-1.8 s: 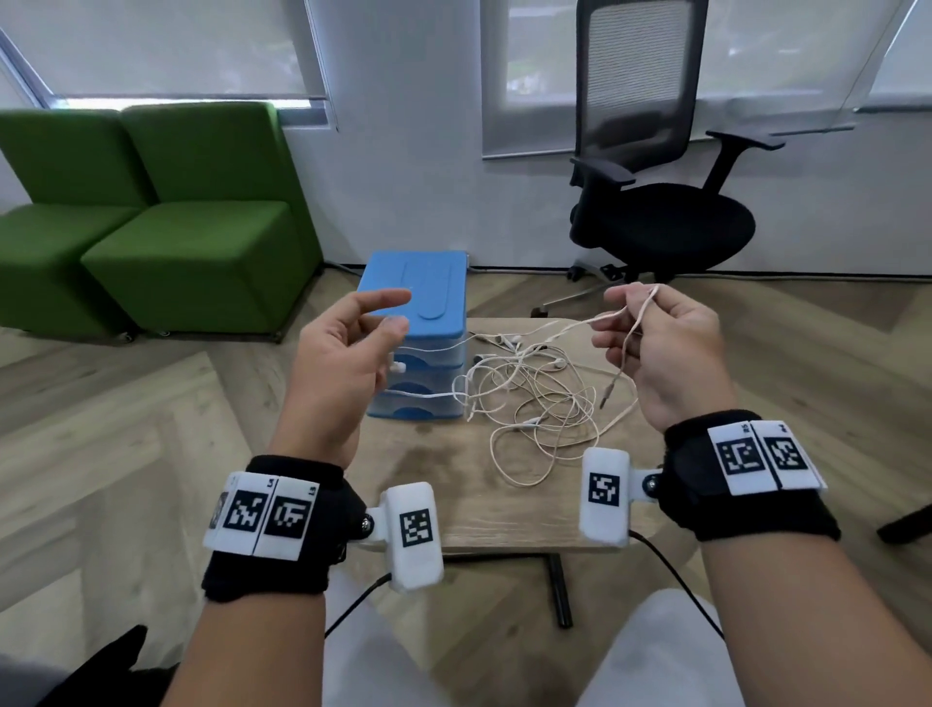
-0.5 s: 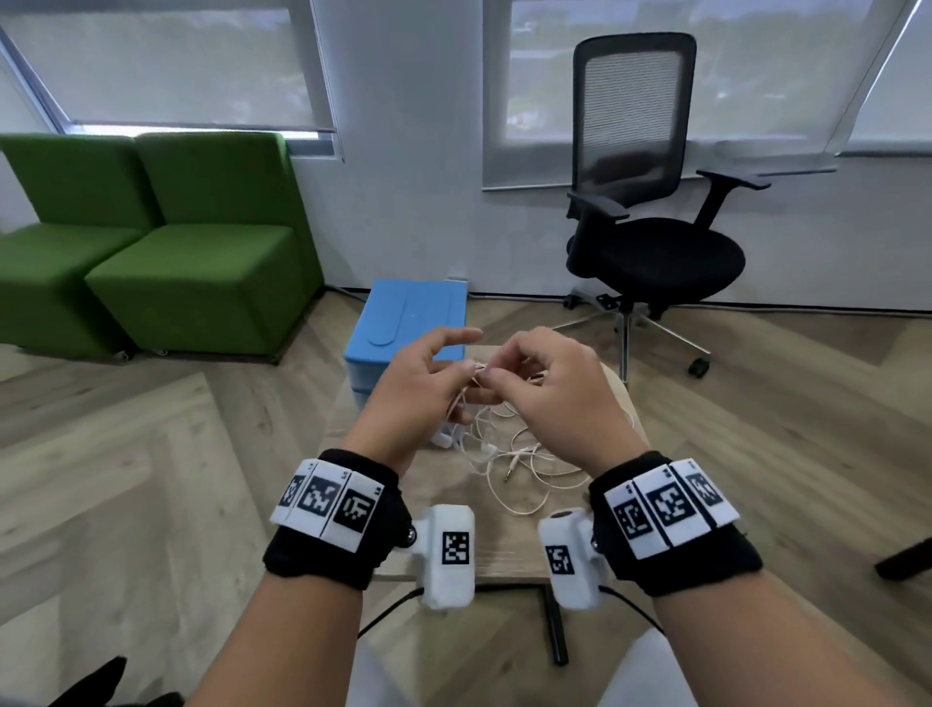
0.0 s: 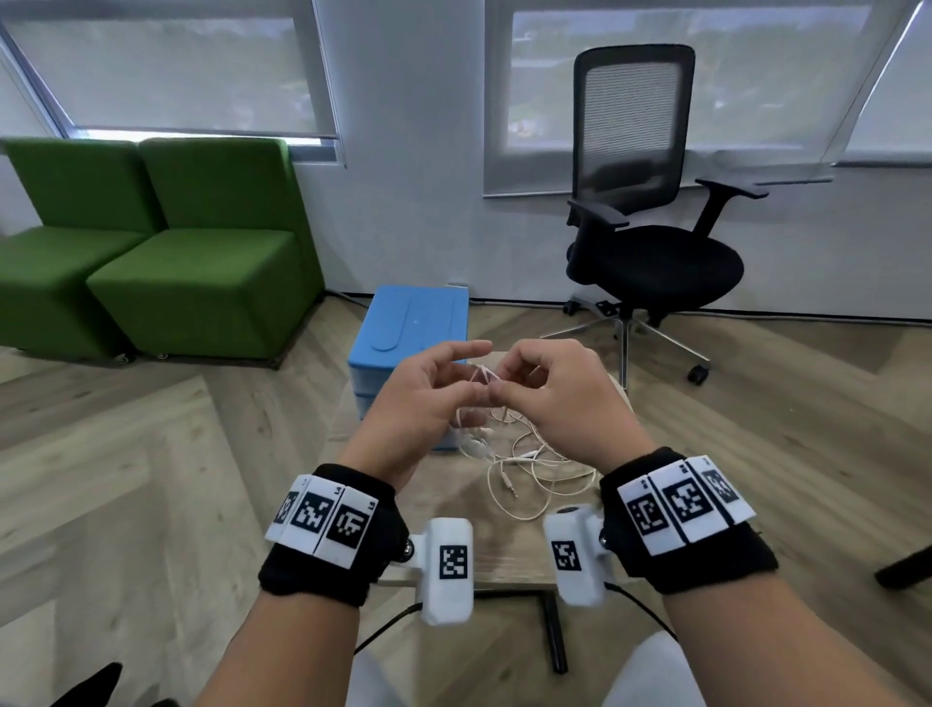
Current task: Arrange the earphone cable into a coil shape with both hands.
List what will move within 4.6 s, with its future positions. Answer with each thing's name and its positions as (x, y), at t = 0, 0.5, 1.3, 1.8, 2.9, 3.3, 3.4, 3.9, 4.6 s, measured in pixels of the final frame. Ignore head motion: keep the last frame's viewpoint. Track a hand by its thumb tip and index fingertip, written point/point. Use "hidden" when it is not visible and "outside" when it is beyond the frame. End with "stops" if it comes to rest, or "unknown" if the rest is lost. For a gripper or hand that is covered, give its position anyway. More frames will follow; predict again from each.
white wired earphones: (481, 382) (487, 331) (482, 341) (458, 399) (431, 355) (429, 313) (450, 319) (467, 340) (434, 331)
left hand: (479, 393)/(492, 352) (456, 347)/(456, 377) (439, 355)/(437, 374) (376, 323)/(387, 343) (390, 218)/(422, 232) (347, 216)/(384, 218) (338, 224)/(373, 225) (377, 249)/(412, 259) (408, 233)/(447, 245)
right hand: (492, 387)/(501, 393) (579, 304)/(577, 312) (597, 290)/(577, 302) (660, 332)/(640, 336) (444, 433)/(428, 379) (549, 361)/(522, 366) (582, 349)/(556, 351) (587, 367)/(567, 360) (467, 415)/(449, 360)

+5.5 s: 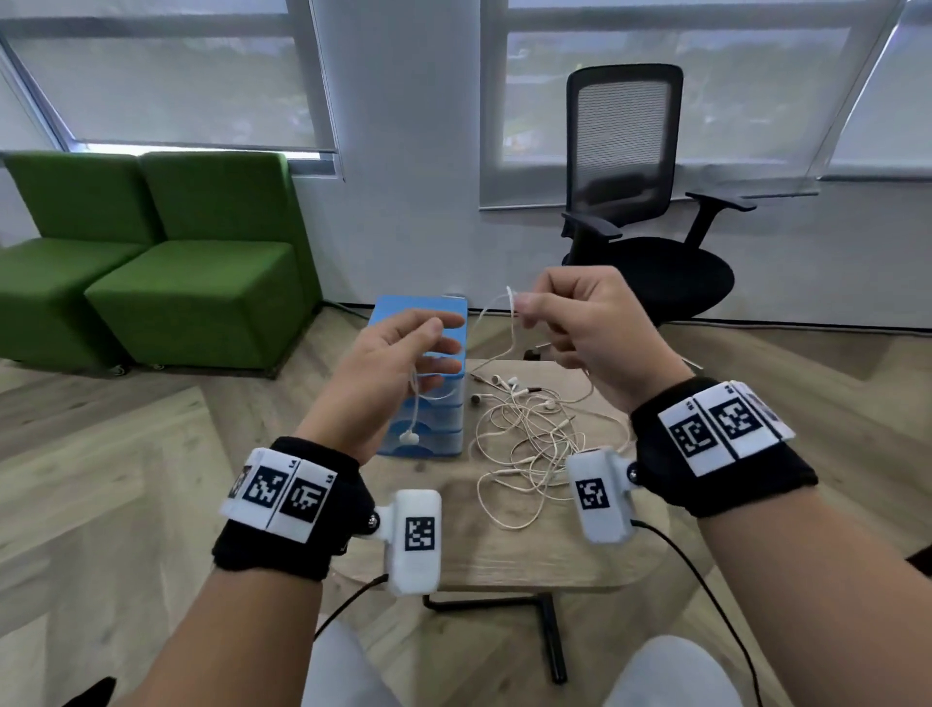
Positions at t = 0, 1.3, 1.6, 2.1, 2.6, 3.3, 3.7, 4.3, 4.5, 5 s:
white wired earphones: (473, 343) (496, 246) (485, 257) (466, 272) (456, 290) (487, 294) (507, 305) (490, 309) (514, 285) (495, 290)
left hand: (433, 323)/(462, 327) (436, 224)/(454, 257) (459, 245)/(486, 294) (463, 257)/(480, 287) (420, 243)/(458, 246) (475, 271)/(517, 285) (496, 296)/(516, 323) (483, 295)/(502, 310) (500, 278)/(535, 309) (491, 292)/(503, 310)
right hand: (514, 301)/(532, 330) (582, 297)/(577, 316) (570, 297)/(554, 279) (469, 278)/(468, 286) (490, 349)/(509, 376) (511, 312)/(523, 344) (519, 289)/(546, 322) (505, 317)/(521, 344) (539, 257)/(555, 292) (515, 299)/(523, 322)

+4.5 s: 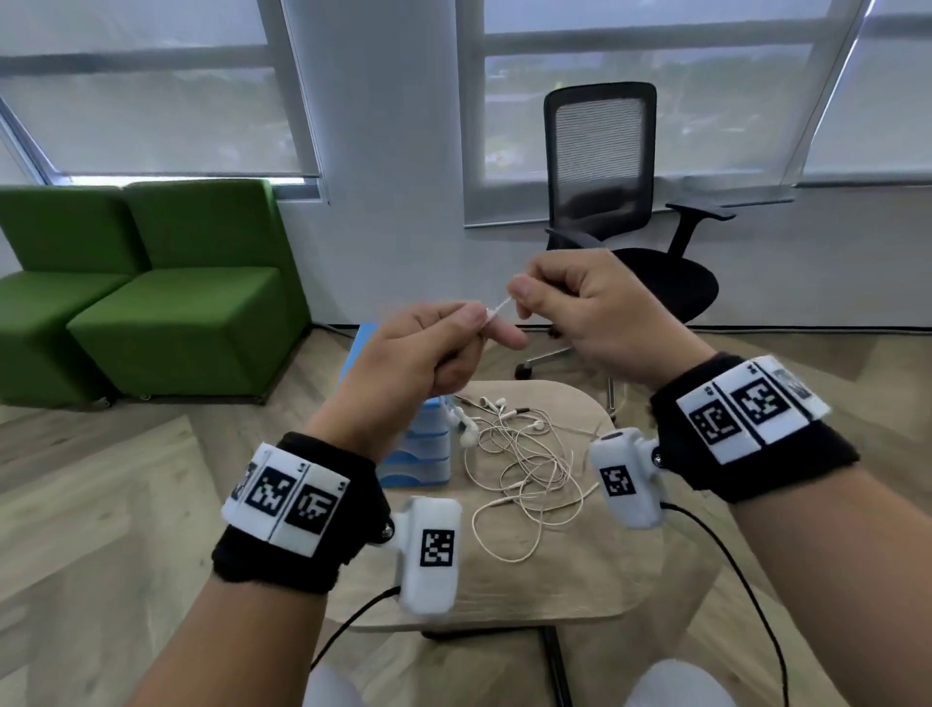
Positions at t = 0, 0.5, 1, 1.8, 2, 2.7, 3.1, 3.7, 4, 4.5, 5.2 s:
white wired earphones: (489, 315) (481, 318) (448, 300) (422, 457) (446, 456) (470, 465) (481, 468) (481, 482) (458, 475) (438, 511) (440, 535)
left hand: (474, 310)/(511, 338) (467, 321)/(480, 339) (439, 269)/(465, 252) (444, 375)/(453, 408) (445, 398)/(450, 399) (459, 415)/(468, 410) (468, 426)/(477, 412) (464, 427)/(471, 406) (445, 430)/(454, 414) (436, 464)/(442, 454) (426, 513)/(425, 519)
right hand: (513, 286)/(531, 320) (491, 328)/(500, 352) (464, 377)/(475, 401) (446, 374)/(437, 365) (458, 389)/(451, 383) (505, 416)/(490, 414) (500, 424)/(523, 398) (509, 436)/(521, 410) (475, 469)/(477, 428) (459, 476)/(458, 472) (473, 516)/(473, 509)

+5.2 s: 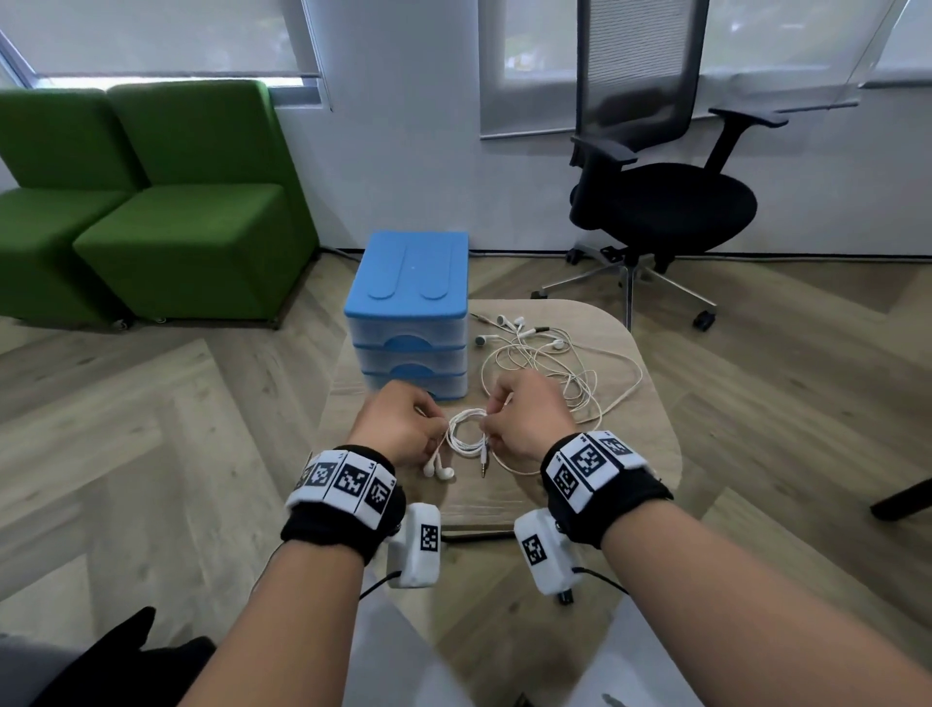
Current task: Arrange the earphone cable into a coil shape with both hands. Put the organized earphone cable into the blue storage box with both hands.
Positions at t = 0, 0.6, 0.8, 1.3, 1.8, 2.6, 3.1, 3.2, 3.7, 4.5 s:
white wired earphones: (546, 372) (546, 372) (531, 399) (541, 410) (642, 211) (568, 140) (518, 156) (507, 144) (525, 114) (426, 202)
left hand: (444, 425)/(443, 431) (452, 400)/(444, 414) (485, 403)/(478, 408) (507, 403)/(500, 410) (566, 281)/(574, 292) (514, 191)/(516, 223) (491, 185)/(510, 210) (481, 194)/(499, 223) (478, 186)/(495, 211) (404, 168)/(433, 158)
right hand: (491, 429)/(491, 422) (542, 387)/(534, 386) (562, 413)/(564, 418) (546, 441)/(524, 415) (549, 251)/(555, 251) (580, 220)/(577, 234) (521, 237)/(517, 236) (539, 200)/(534, 229) (618, 145)/(602, 196) (480, 333)/(489, 358)

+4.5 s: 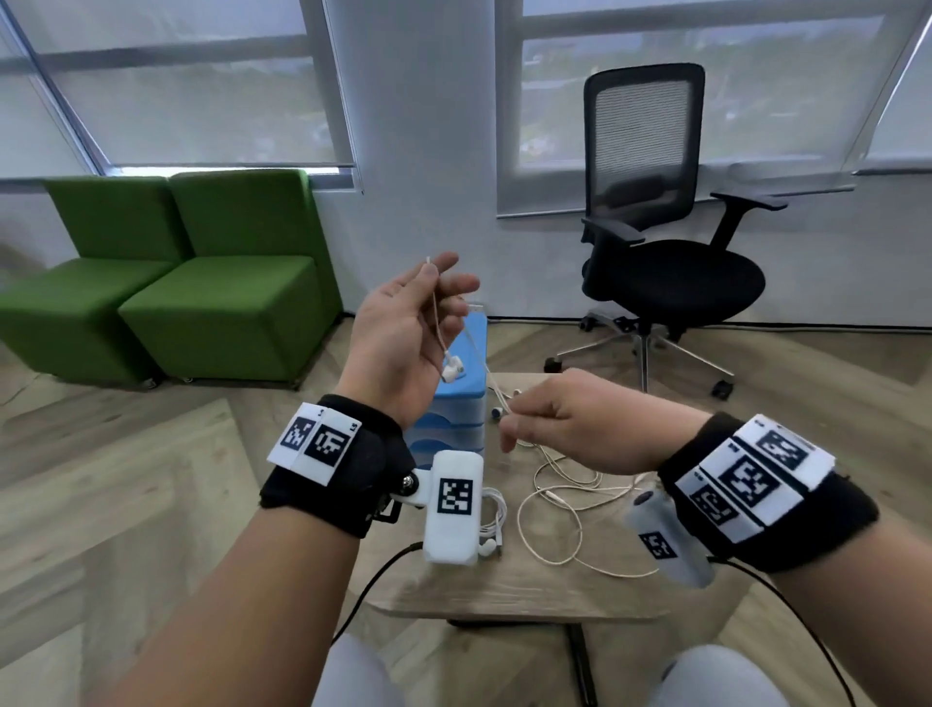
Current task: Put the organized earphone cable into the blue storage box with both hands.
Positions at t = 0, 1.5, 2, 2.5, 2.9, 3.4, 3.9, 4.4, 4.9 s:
white wired earphones: (466, 357) (488, 343) (510, 309) (472, 322) (509, 297) (510, 321) (473, 322) (497, 398) (510, 399)
left hand: (433, 269)/(458, 260) (487, 281)/(521, 282) (496, 282)/(539, 310) (470, 284)/(493, 286) (486, 268)/(520, 275) (492, 317)/(522, 334) (474, 323)/(491, 312) (496, 363)/(511, 392) (515, 391)/(503, 382)
right hand: (499, 419)/(507, 441) (518, 359)/(542, 392) (543, 255)/(566, 294) (486, 379)/(511, 406) (534, 321)/(547, 349) (544, 298)/(570, 322) (497, 381)/(510, 400) (505, 363)/(506, 355) (520, 378)/(525, 381)

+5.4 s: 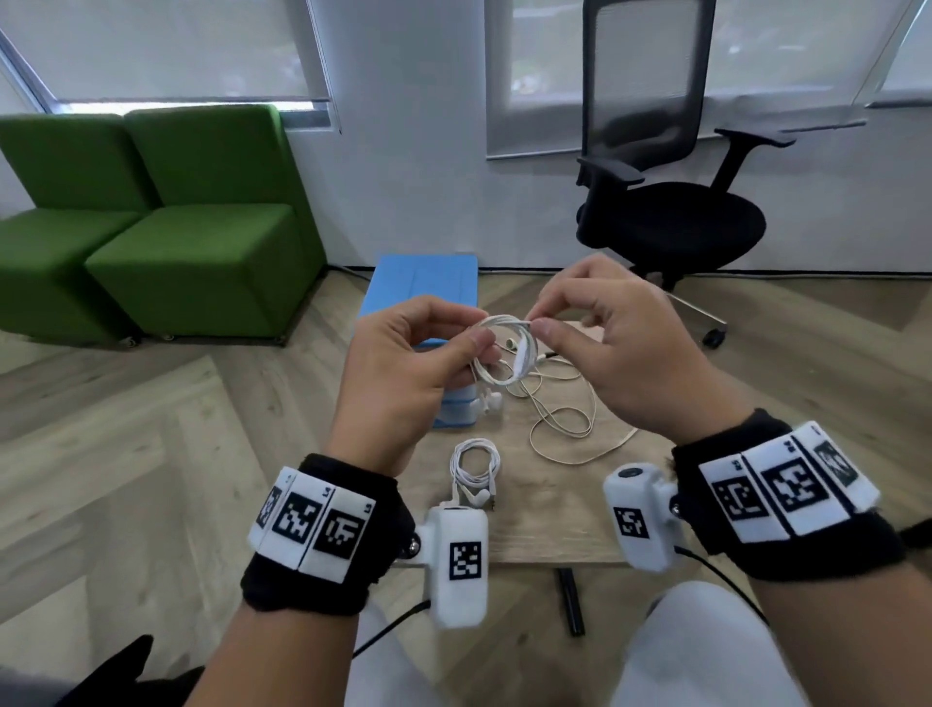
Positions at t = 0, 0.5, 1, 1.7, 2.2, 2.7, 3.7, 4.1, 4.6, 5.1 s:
white wired earphones: (502, 353) (500, 373) (518, 393) (511, 400) (500, 397) (525, 445) (547, 496) stops
white wired earphones: (561, 408) (561, 408) (561, 408) (561, 408) (561, 408) (561, 408) (561, 408) (561, 408) (610, 400) (644, 310)
left hand: (486, 334)/(483, 327) (479, 358)/(476, 347) (501, 381)/(497, 374) (492, 379)/(492, 374) (483, 380)/(485, 374) (512, 423)/(503, 411) (532, 466)/(529, 473) (527, 418)/(526, 418) (547, 410)/(557, 387) (555, 261)/(537, 284)
right hand: (534, 326)/(532, 327) (520, 343)/(513, 342) (526, 382)/(547, 344) (501, 406)/(518, 368) (527, 401)/(511, 357) (534, 430)/(536, 415) (551, 476)/(560, 467) (606, 438)/(597, 427) (571, 414)/(572, 412) (574, 292)/(569, 289)

